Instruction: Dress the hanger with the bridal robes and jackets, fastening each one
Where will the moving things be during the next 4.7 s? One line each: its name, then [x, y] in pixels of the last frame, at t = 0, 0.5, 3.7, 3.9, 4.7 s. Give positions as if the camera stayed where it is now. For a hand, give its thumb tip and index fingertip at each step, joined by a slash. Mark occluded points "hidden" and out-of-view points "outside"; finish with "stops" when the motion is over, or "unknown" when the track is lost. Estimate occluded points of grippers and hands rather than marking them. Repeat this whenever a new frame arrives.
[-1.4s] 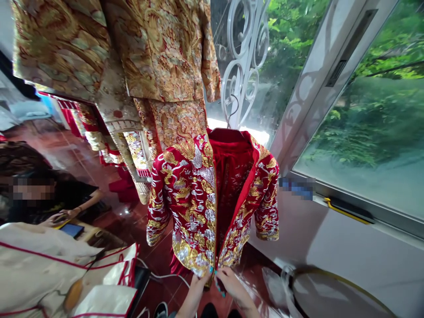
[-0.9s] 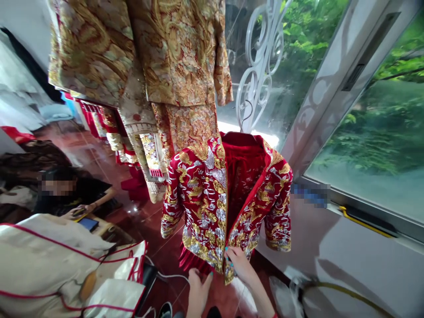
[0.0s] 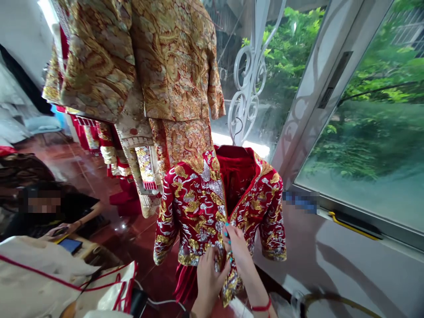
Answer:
red embroidered bridal jacket: [220, 216] [218, 213] [217, 208] [217, 208] [219, 204]
left hand: [226, 257]/[223, 251] [225, 227]/[226, 220] unknown
right hand: [223, 218]/[227, 230] [228, 199]/[235, 207] unknown

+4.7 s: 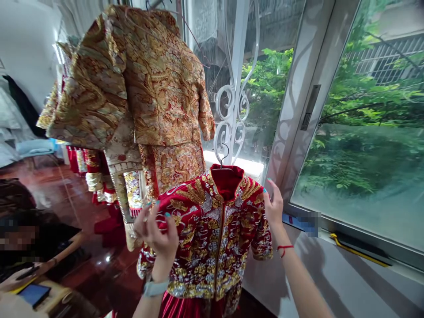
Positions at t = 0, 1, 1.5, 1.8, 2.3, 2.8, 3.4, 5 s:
red embroidered bridal jacket: [212, 234] [218, 240] [219, 246] [218, 243] [214, 234] [212, 242] [218, 243] [214, 229]
left hand: [171, 211]/[163, 202] [173, 256]/[167, 247] [172, 283]/[173, 285] unknown
right hand: [263, 191]/[264, 181] [233, 282]/[229, 269] unknown

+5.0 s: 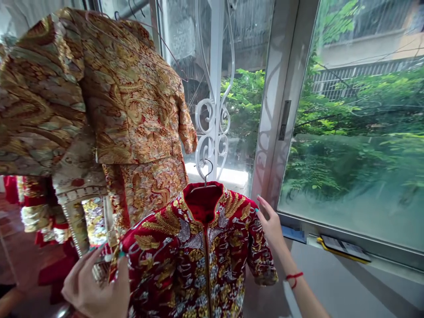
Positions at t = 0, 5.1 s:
red embroidered bridal jacket: [202, 261] outside
left hand: [129, 255]/[107, 244] outside
right hand: [255, 209]/[255, 197] outside

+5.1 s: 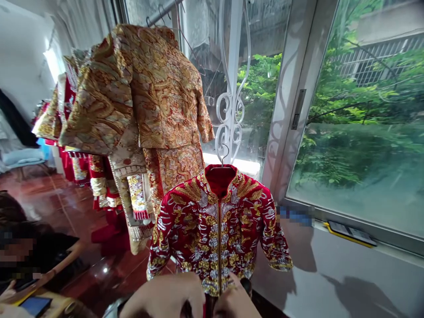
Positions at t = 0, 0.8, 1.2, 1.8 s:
wooden hanger with black arms: [229, 284] [243, 192] [225, 168] [224, 172]
left hand: outside [186, 207]/[191, 194] [175, 182]/[182, 173] [172, 180]/[181, 173]
right hand: [209, 316]/[208, 316] [274, 202]/[269, 203] [253, 173]/[247, 177] [250, 179]/[247, 181]

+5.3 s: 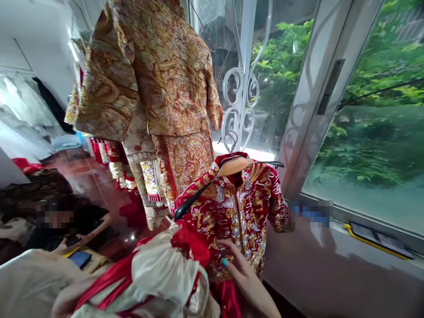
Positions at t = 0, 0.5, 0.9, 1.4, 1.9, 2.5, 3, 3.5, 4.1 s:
wooden hanger with black arms: [232, 166] [232, 166] [232, 166] [232, 166] [232, 166] [232, 166] [232, 166] [232, 166] [222, 166]
cream skirt with red trim: [159, 278] [201, 310] [216, 308] [235, 307] [256, 300] [242, 284] [232, 279] [219, 270] [208, 241]
right hand: [222, 264]/[215, 246] outside/[229, 293] unknown

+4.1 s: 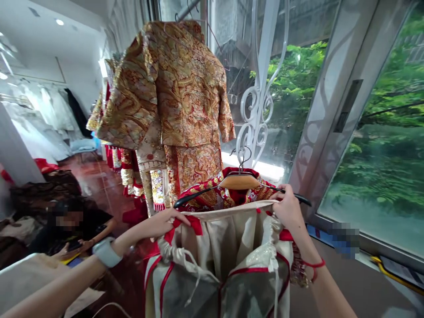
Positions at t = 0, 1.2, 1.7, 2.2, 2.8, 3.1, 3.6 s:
wooden hanger with black arms: [239, 182] [246, 186] [246, 185] [249, 183] [242, 183] [244, 184] [245, 181]
cream skirt with red trim: [219, 265] [220, 271] [212, 277] [216, 266] [221, 269] [228, 271] [240, 262]
left hand: [167, 229]/[188, 229] [177, 207]/[195, 203] [191, 187]/[205, 184] [197, 180]/[211, 178] [207, 192]/[211, 187] [207, 195]/[214, 189] [214, 196]/[218, 189]
right hand: [276, 207]/[276, 191] [281, 205]/[288, 187] [274, 209]/[272, 197] [278, 210]/[273, 194] [272, 202]/[265, 190] [290, 222]/[294, 193] [320, 258]/[305, 248]

